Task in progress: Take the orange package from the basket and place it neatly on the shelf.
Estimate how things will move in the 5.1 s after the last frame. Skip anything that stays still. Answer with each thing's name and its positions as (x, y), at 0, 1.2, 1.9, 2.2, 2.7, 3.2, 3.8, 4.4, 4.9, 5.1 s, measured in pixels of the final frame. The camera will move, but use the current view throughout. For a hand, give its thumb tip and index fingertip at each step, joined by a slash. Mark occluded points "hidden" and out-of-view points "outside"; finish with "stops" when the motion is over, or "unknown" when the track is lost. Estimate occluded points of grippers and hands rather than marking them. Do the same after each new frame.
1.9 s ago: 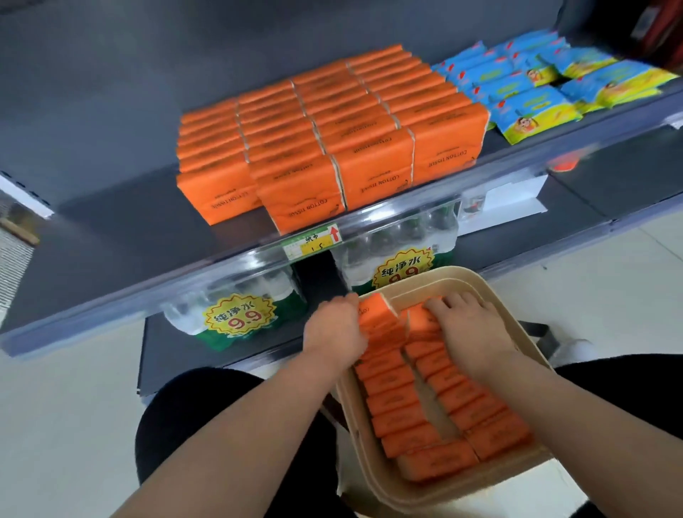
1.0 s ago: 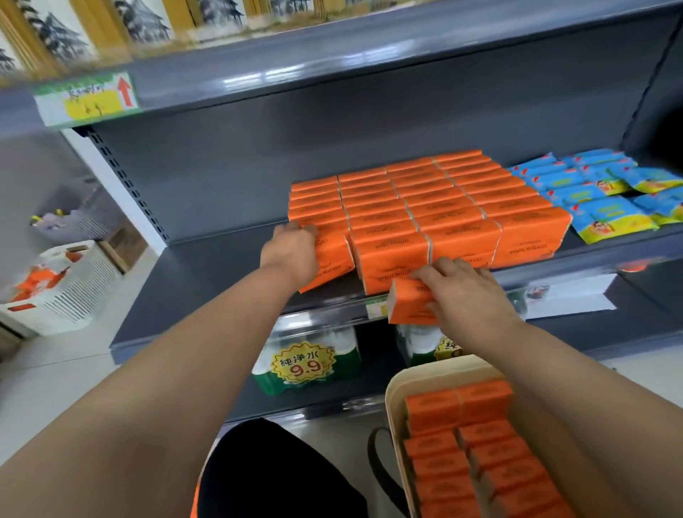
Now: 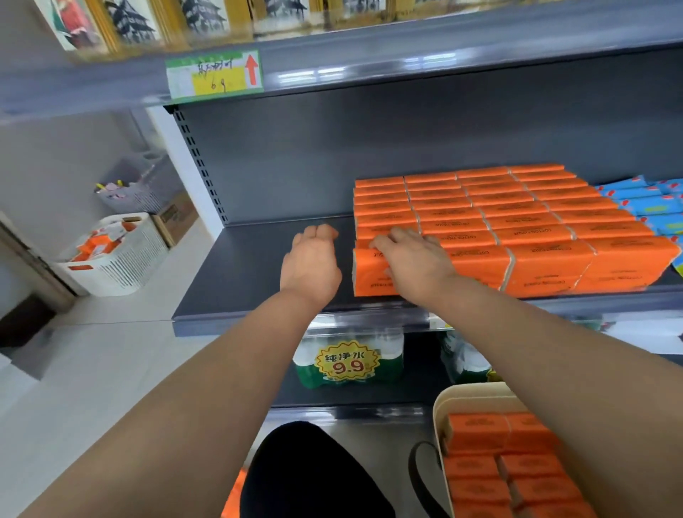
orange tissue pack: outside outside outside outside outside outside (443, 383) (324, 224) (327, 203) (332, 201)
orange tissue pack: outside outside outside outside outside outside (548, 411) (416, 192) (392, 168) (388, 172)
left hand: (317, 262)/(328, 227) (439, 343)/(456, 327) outside/(554, 510) outside outside outside (431, 389)/(431, 371) (302, 224)/(300, 207) (315, 194)/(317, 181) (318, 194)/(326, 180)
right hand: (397, 268)/(372, 238) (559, 369)/(539, 343) outside outside outside outside/(608, 502) (568, 414)/(538, 374) (439, 198)/(423, 164) (413, 166)/(396, 140) (412, 169)/(390, 142)

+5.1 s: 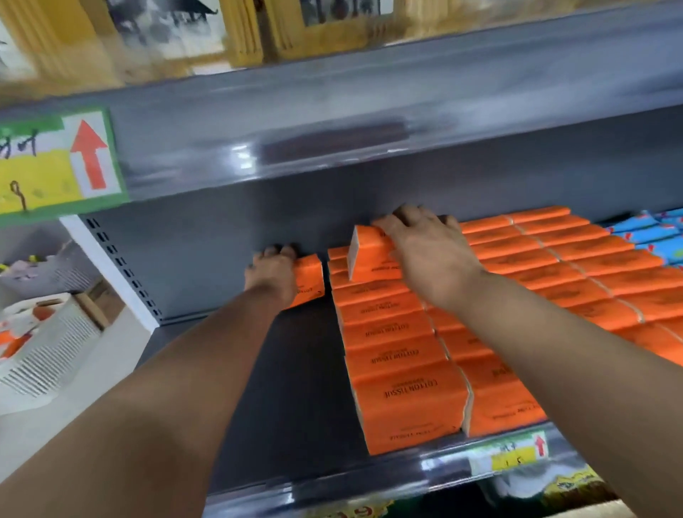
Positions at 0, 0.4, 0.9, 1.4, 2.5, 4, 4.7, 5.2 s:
beige plastic basket: (598, 512) hidden hidden hidden outside outside outside outside
orange tissue pack: (301, 281) (299, 279) hidden hidden (294, 261) stops
orange tissue pack: (379, 253) (354, 245) (281, 297) (299, 289) (301, 282) stops
left hand: (281, 276)/(289, 254) (265, 271)/(272, 247) (186, 314)/(191, 276) (223, 298)/(233, 262) outside outside outside outside
right hand: (409, 243)/(374, 210) (373, 234)/(346, 200) (278, 286)/(256, 264) (298, 284)/(274, 256) outside outside outside outside

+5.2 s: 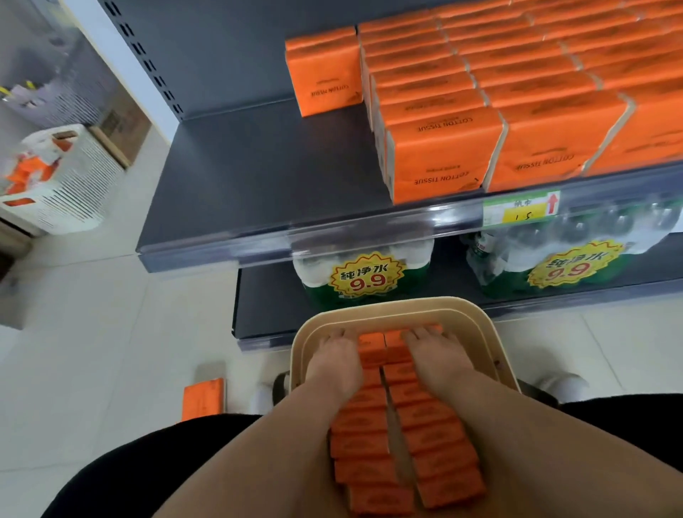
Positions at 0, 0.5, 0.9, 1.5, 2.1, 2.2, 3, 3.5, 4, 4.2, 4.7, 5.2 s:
orange tissue pack: (365, 348) (365, 347) (360, 350) (376, 329) (304, 186) (304, 173) (337, 87) (325, 90) (312, 66) stops
orange tissue pack: (408, 343) (409, 348) (429, 357) (436, 339) (460, 184) (459, 152) (432, 24) (370, 10) (327, 107) (328, 112) (326, 111) (330, 116)
left hand: (354, 356)/(358, 333) (352, 354)/(359, 339) (361, 344)/(365, 333) (367, 343)/(368, 314) (263, 191)/(258, 159) (259, 168)/(263, 137) (311, 51)/(333, 29) (267, 68)/(277, 32) (222, 93)/(231, 58) (240, 94)/(246, 59) (240, 110)/(251, 71) (326, 300)/(341, 272)
right hand: (414, 354)/(402, 332) (418, 344)/(409, 335) (438, 353)/(426, 335) (448, 340)/(431, 313) (502, 193)/(477, 130) (499, 144)/(474, 78) outside outside (331, 78)/(301, 51) (332, 83)/(301, 52) (343, 92)/(310, 53) (427, 323)/(406, 291)

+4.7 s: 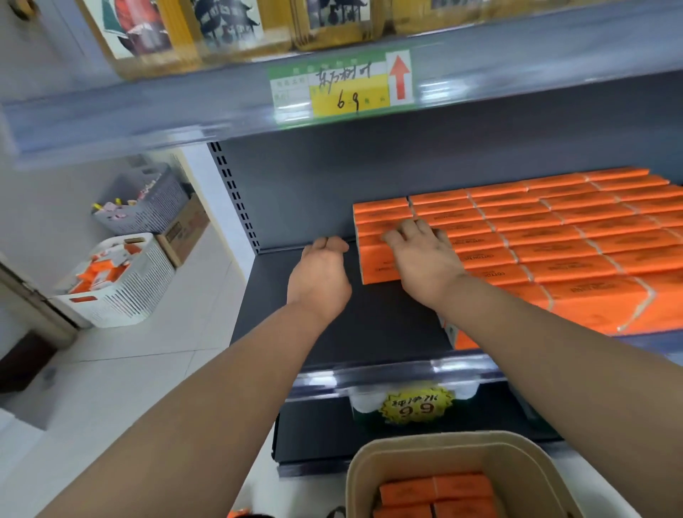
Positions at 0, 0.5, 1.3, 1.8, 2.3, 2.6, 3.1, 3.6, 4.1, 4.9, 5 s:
orange tissue pack: (386, 260) (383, 239) stops
orange tissue pack: outside outside outside outside outside outside outside outside (436, 509) (403, 299) (403, 281)
orange tissue pack: outside outside outside outside outside outside outside outside (526, 495) (526, 255) (514, 242)
left hand: (332, 269)/(341, 241) (397, 439)/(408, 410) outside outside outside outside outside outside/(425, 509) (438, 503)/(420, 483) (380, 283)/(382, 258) (379, 269)/(383, 245)
right hand: (412, 260)/(386, 231) (495, 470)/(471, 433) outside outside outside outside outside/(482, 517) outside/(484, 495) (545, 509)/(521, 462) (566, 267)/(534, 219) (554, 249)/(522, 205)

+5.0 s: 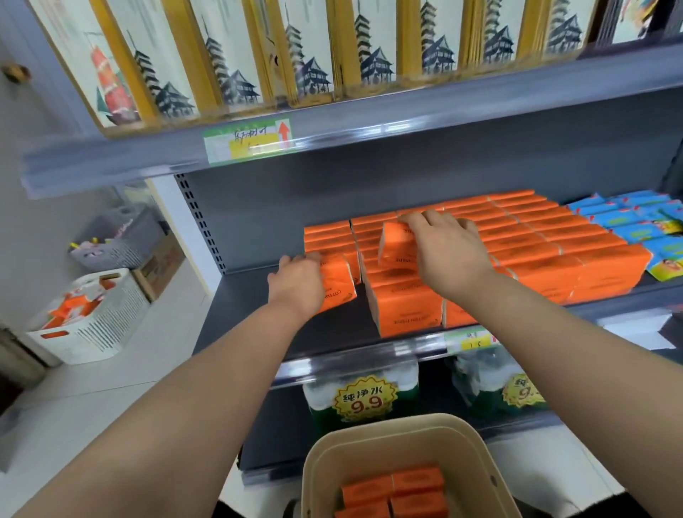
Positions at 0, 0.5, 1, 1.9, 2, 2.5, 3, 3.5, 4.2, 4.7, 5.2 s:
orange tissue pack: (332, 283) (344, 275) (328, 270) stops
orange tissue pack: (404, 245) (399, 248) (331, 250) (338, 296) (338, 296) (336, 283) stops
orange tissue pack: (363, 513) (363, 513) (363, 513) (363, 513) (363, 513) (363, 513) (363, 513) (369, 515) outside (380, 505) (366, 442)
orange tissue pack: (418, 505) (418, 505) (418, 505) (418, 505) (418, 505) (418, 505) (418, 505) (413, 516) outside (431, 508) (430, 458)
left hand: (311, 274)/(316, 256) (329, 269)/(340, 249) (277, 289)/(282, 270) (290, 298)/(296, 280) (288, 301)/(295, 280) (338, 420)/(351, 400) (373, 515)/(376, 496) (362, 515)/(366, 501) (363, 508)/(363, 502) (372, 513)/(373, 489) (351, 464)/(354, 435)
right hand: (429, 247)/(406, 217) (420, 241)/(395, 212) (341, 242)/(320, 214) (346, 285)/(316, 259) (346, 288)/(318, 261) (414, 452)/(392, 426) (442, 512)/(429, 496) (423, 499)/(417, 492) outside (440, 502)/(420, 479) (448, 469)/(422, 433)

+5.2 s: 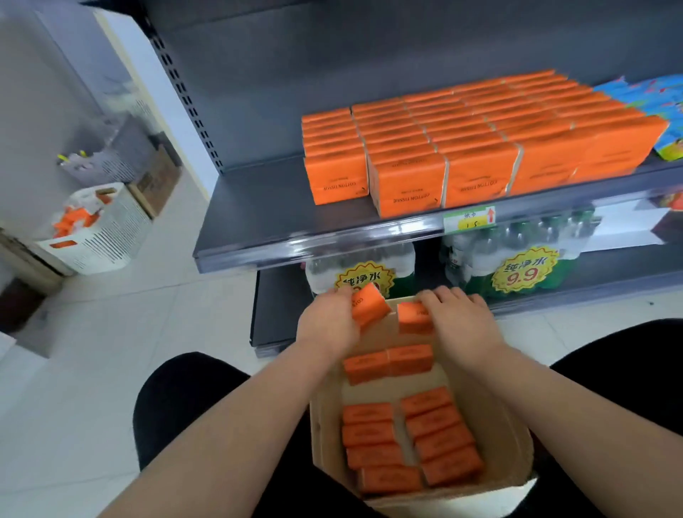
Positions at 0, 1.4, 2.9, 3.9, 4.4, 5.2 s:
orange tissue pack: (364, 307) (339, 183) (335, 175) (335, 175) hidden hidden
orange tissue pack: (420, 316) (375, 214) (343, 203) stops
orange tissue pack: (366, 366) (366, 366) (366, 366) (366, 366) (370, 363) (377, 378)
orange tissue pack: (410, 359) (410, 359) (410, 359) (403, 361) (413, 375) (415, 379)
left hand: (351, 317)/(354, 296) (302, 167)/(306, 140) (339, 282)/(355, 265) (370, 381)/(373, 366) (367, 358)/(370, 352) (368, 366)/(370, 357)
right hand: (436, 319)/(415, 292) (388, 209)/(366, 175) (428, 304)/(403, 276) (411, 352)/(403, 342) (425, 376)/(420, 368) (426, 369)/(417, 369)

